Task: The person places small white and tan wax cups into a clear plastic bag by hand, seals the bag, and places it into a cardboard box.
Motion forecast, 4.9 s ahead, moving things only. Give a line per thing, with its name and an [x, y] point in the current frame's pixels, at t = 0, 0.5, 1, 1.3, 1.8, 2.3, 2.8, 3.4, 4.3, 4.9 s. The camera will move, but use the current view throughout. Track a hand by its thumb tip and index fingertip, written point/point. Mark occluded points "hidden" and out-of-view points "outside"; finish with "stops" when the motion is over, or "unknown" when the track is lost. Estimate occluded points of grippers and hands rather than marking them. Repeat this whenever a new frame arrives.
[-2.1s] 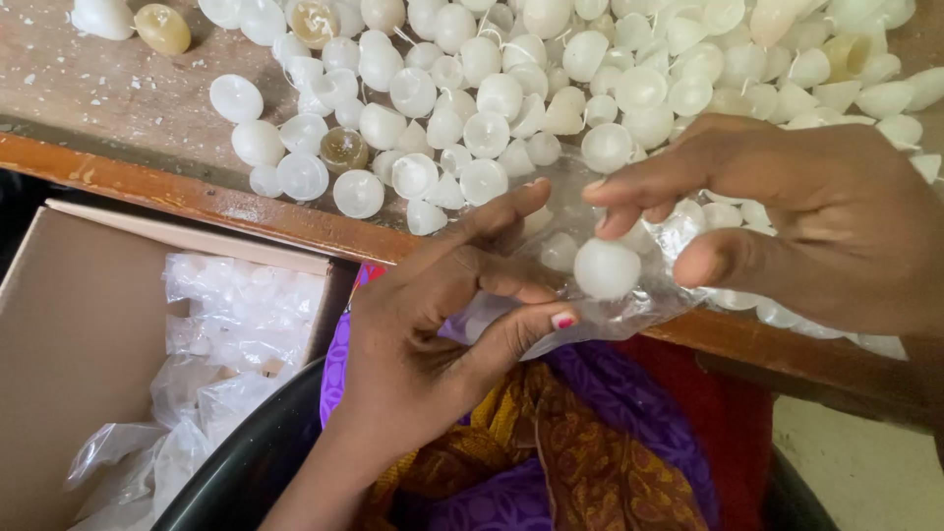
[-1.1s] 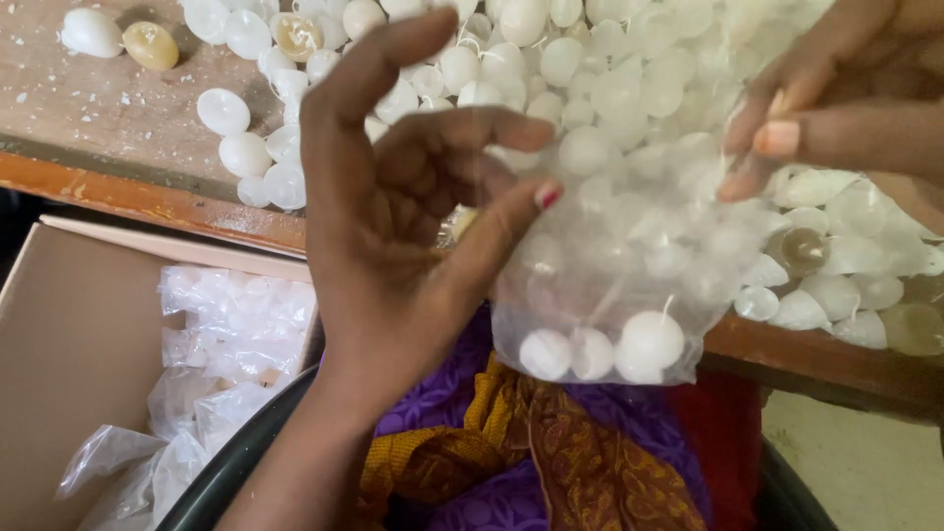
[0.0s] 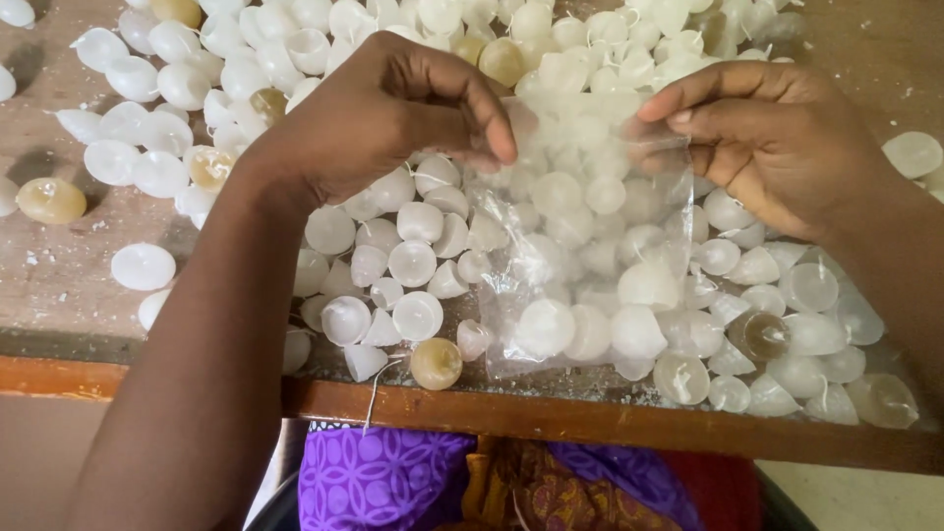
clear plastic zip bag of wax cups: [587, 229] [577, 228] [587, 242] [585, 255] [594, 257] [594, 275] [602, 258] [601, 227] [613, 212] [609, 236]
white wax cup: [647, 289] [642, 296] [646, 302] [647, 304] [654, 315] [653, 326] [662, 308] [658, 285] [663, 261] [651, 263]
left hand: [481, 131]/[501, 129] [482, 21]/[527, 70] [542, 114]/[557, 95] [530, 99]/[555, 94] [563, 124]/[569, 115] [575, 132]/[586, 121] [567, 130]/[564, 126] [571, 145]/[571, 93] [516, 138]/[528, 122] [499, 168]/[517, 156]
right hand: [689, 113]/[662, 113] [703, 90]/[689, 132] [704, 65]/[650, 87] [662, 128]/[608, 129] [682, 96]/[640, 81] [632, 150]/[622, 147] [674, 130]/[664, 131] [681, 150]/[666, 150] [694, 139]/[677, 136] [719, 154]/[685, 160]

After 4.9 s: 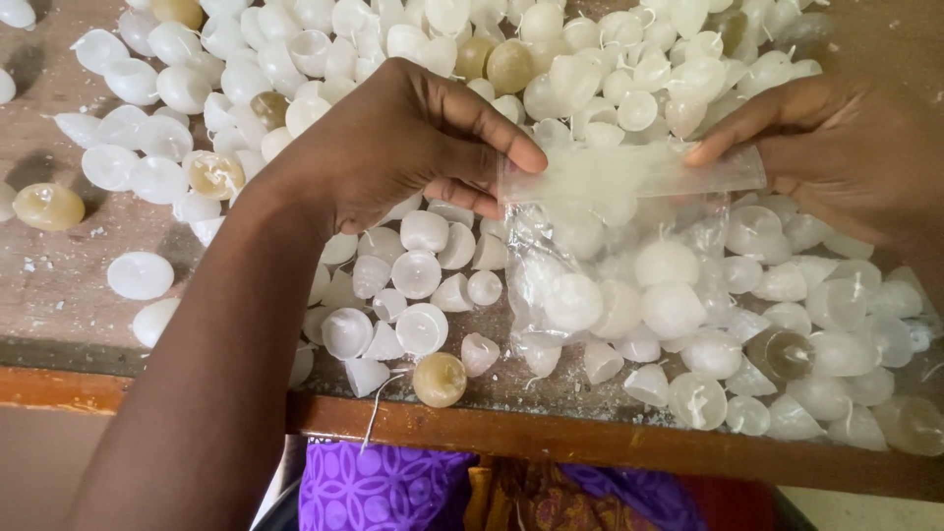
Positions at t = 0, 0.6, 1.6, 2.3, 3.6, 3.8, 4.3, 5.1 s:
clear plastic zip bag of wax cups: [622, 239] [617, 237] [630, 204] [646, 197] [621, 206] [618, 199] [609, 195] [630, 208]
white wax cup: [667, 267] [658, 256] [654, 245] [666, 223] [634, 220] hidden hidden hidden
left hand: [509, 168]/[528, 155] [508, 135]/[525, 138] [573, 163]/[551, 50] [585, 168]/[599, 135] [573, 184]/[579, 143] [576, 173]/[590, 138] [559, 280]/[614, 152] [602, 174]/[629, 119]
right hand: [739, 154]/[704, 159] [708, 163]/[674, 150] [695, 178]/[666, 149] [705, 164]/[701, 136] [643, 308]/[644, 160] [644, 287]/[649, 184] [654, 239]/[645, 179] [665, 249]/[651, 205]

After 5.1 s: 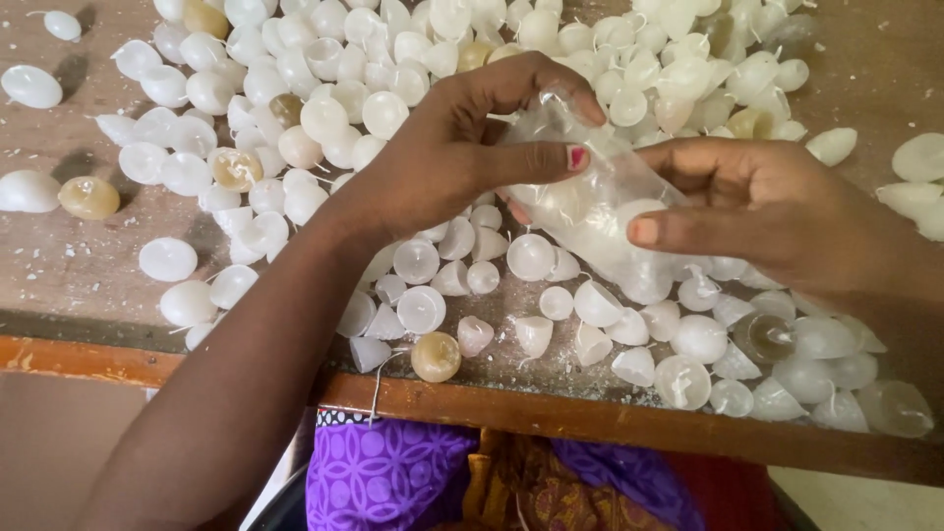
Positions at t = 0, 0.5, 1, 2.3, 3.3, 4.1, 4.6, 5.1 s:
clear plastic zip bag of wax cups: [612, 199] [540, 228] [122, 407] [215, 402] [185, 423] hidden hidden hidden
clear zip bag with red stripe: hidden hidden hidden outside outside outside [340, 516] [455, 294]
left hand: [576, 161]/[601, 111] [544, 248]/[488, 177] outside/[10, 360] [202, 410]/[190, 413] [135, 504]/[119, 521] outside [127, 440]/[200, 357] [297, 405]/[327, 415]
right hand: [645, 238]/[635, 199] [607, 266]/[598, 220] [230, 469]/[181, 369] [228, 462]/[222, 441] [226, 443]/[221, 423] outside/[146, 489] [473, 369]/[474, 341] [630, 251]/[610, 229]

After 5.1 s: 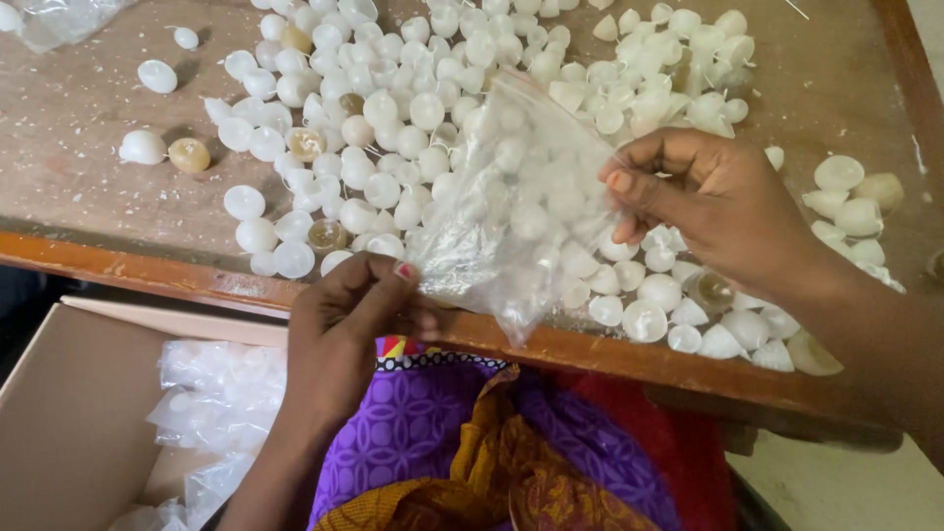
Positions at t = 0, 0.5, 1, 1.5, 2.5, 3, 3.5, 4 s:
clear zip bag with red stripe: [513, 207] [524, 183] [537, 186] [529, 181] [502, 238] [492, 304] [508, 272] [489, 322]
left hand: [406, 273]/[417, 294] [485, 301]/[474, 300] [463, 174]/[440, 172] [445, 176]/[434, 174] [457, 142]/[451, 132] [487, 189]/[473, 175] [478, 199]/[474, 181] [488, 231]/[478, 220]
right hand: [618, 185]/[607, 184] [631, 168]/[620, 170] [612, 187]/[630, 139] [536, 287]/[515, 265] [576, 324]/[564, 314] [540, 254]/[540, 233] [564, 196]/[564, 194] [562, 252]/[550, 251]

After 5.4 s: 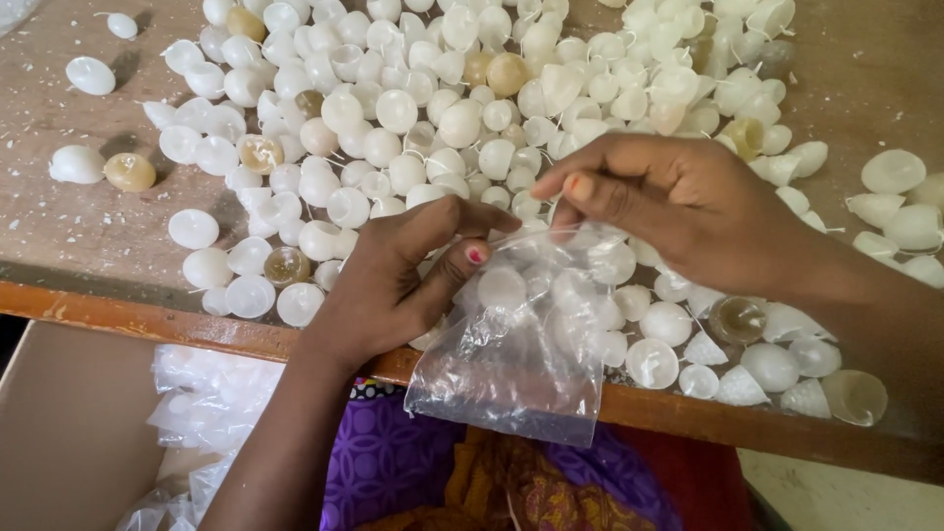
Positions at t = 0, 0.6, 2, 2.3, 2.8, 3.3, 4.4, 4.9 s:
clear zip bag with red stripe: [516, 336] [500, 355] [500, 357] [495, 361] [503, 353] [500, 359] [546, 246] [538, 230]
white wax cup: [501, 289] [465, 418] [468, 422] [473, 421] [476, 421] [480, 422] [515, 337] [520, 294]
white wax cup: hidden [571, 196] [478, 370] [479, 349] [476, 346] [477, 357] [482, 315] [478, 283]
white wax cup: hidden hidden [538, 265] [530, 348] [526, 349] [529, 353] [562, 326] [562, 276]
white wax cup: hidden hidden hidden hidden hidden [534, 257] [548, 293] [543, 251]
left hand: [486, 247]/[497, 228] [482, 241]/[487, 239] [473, 241]/[470, 249] [469, 242]/[464, 253] [478, 243]/[475, 240] [493, 273]/[465, 250] [460, 154]/[442, 127] [592, 124]/[570, 121]
right hand: [585, 196]/[546, 199] [569, 228]/[585, 199] [596, 252]/[556, 237] [586, 322]/[581, 322] [603, 316]/[588, 253] [609, 238]/[563, 217] [677, 174]/[659, 158] [625, 132]/[616, 96]

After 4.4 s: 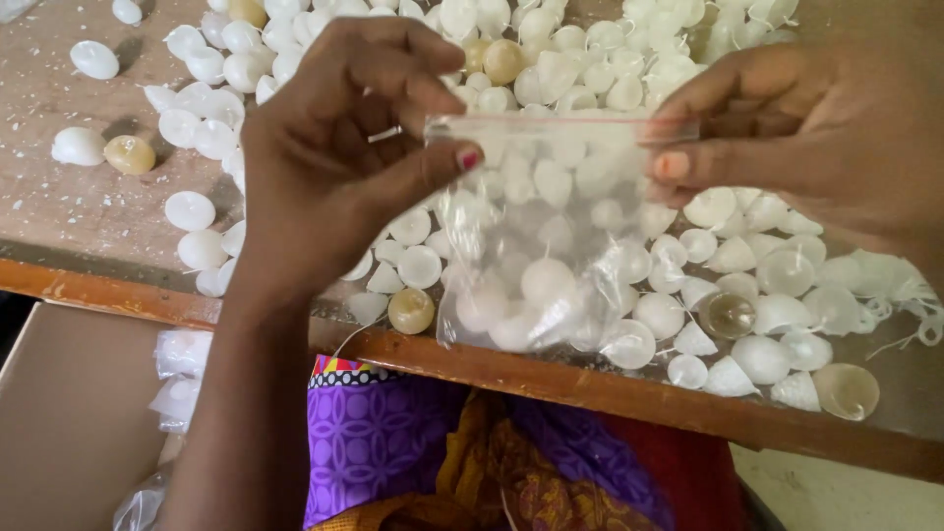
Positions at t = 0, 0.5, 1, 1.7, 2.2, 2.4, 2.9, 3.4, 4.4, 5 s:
clear zip bag with red stripe: [546, 236] [540, 222] [543, 217] [540, 201] [530, 202] [528, 205] [526, 209] stops
white wax cup: [513, 327] [521, 287] [529, 287] [563, 264] [560, 264] stops
white wax cup: [481, 305] [479, 276] [484, 280] [522, 278] [521, 281] stops
white wax cup: [561, 317] [564, 269] [568, 264] [590, 232] [584, 233] [584, 234] [581, 239] stops
white wax cup: [547, 283] [545, 244] [547, 242] [552, 219] [547, 223] [545, 225] stops
left hand: [458, 141]/[440, 114] [595, 115]/[574, 113] [590, 107]/[581, 108] [561, 64]/[548, 72] [558, 71]/[555, 80] [559, 67]/[550, 86] [561, 72]/[538, 88] [565, 75]/[539, 87] [552, 77]/[520, 99] [561, 75]/[519, 101]
right hand: [679, 165]/[662, 149] [628, 124]/[619, 87] [648, 125]/[639, 121] [581, 85]/[585, 86] [586, 73]/[582, 77] [580, 79]/[580, 73] [587, 82]/[577, 76] [587, 88]/[578, 82] [584, 81]/[581, 86] [580, 90]/[579, 93]

